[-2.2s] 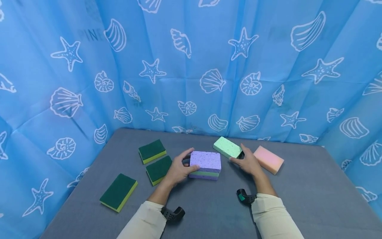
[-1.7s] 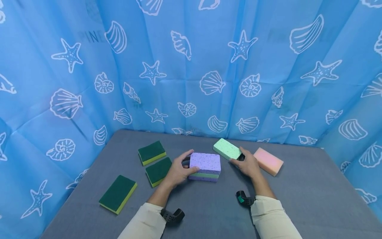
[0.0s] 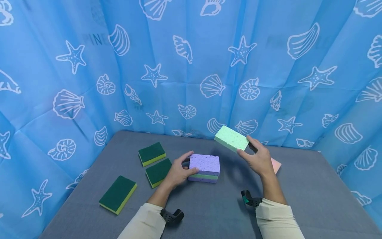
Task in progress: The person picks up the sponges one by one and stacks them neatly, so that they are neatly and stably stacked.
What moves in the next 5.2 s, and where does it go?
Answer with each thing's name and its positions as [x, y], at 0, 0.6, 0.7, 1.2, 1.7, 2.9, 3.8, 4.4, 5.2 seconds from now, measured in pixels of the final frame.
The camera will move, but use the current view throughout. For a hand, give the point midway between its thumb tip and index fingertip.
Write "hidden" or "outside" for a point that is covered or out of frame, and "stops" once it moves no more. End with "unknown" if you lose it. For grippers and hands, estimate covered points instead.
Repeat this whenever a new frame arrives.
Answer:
light green sponge: [232, 139] [232, 138] [231, 138] [228, 139] [221, 142] [208, 153] [205, 158] stops
right hand: [246, 143] [248, 142] [248, 142] [245, 144] [239, 145] [223, 153] [219, 156] stops

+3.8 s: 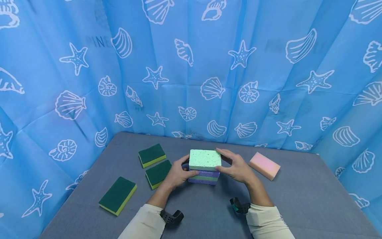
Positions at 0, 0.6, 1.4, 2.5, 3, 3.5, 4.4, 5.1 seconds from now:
right hand: [219, 158] [219, 159] [219, 161] [219, 161] [219, 160] [229, 153] [275, 146] [278, 159]

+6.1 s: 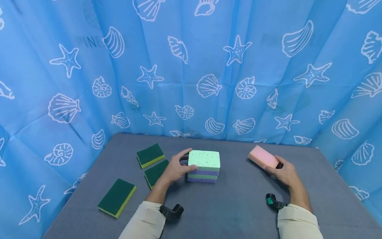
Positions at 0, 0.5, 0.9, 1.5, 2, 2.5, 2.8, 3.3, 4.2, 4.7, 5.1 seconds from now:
pink sponge: [263, 158] [262, 154] [259, 150] [255, 148] [250, 147] [246, 146] [241, 146] [232, 147] [219, 147] [211, 149] [208, 151]
right hand: [274, 162] [272, 157] [270, 152] [267, 150] [261, 150] [257, 149] [252, 149] [243, 149] [230, 149] [221, 149] [218, 151]

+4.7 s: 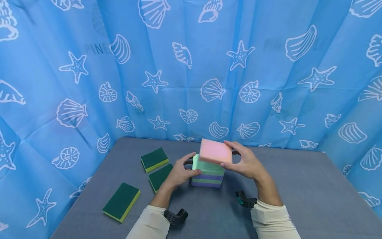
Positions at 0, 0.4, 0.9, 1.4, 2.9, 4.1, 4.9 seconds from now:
pink sponge: [215, 152] [212, 155] [211, 157] stops
left hand: [202, 161] [202, 161] [203, 161] [202, 161] [198, 162] [137, 174] [117, 193]
right hand: [226, 153] [222, 155] [220, 156] stops

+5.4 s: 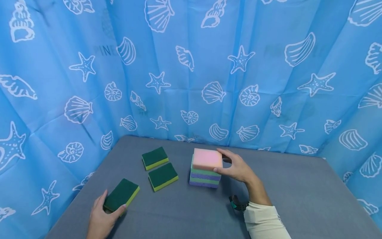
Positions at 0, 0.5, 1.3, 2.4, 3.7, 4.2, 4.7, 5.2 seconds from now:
dark green and yellow scouring sponge: [122, 196] [122, 196] [127, 190] [144, 174] [175, 156] [181, 154] [195, 151] [203, 152]
left hand: [119, 197] [119, 202] [119, 194] [138, 175] [168, 157] [173, 153] [189, 148] [196, 148]

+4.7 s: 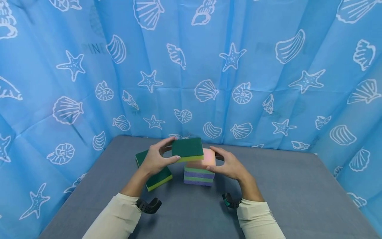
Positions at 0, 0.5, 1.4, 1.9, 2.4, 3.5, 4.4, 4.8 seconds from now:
dark green and yellow scouring sponge: [187, 149] [195, 151] [201, 152] stops
left hand: [181, 147] [189, 146] [196, 147] unknown
right hand: [212, 157] [210, 156] [210, 157] [210, 158] [211, 157] [216, 149] stops

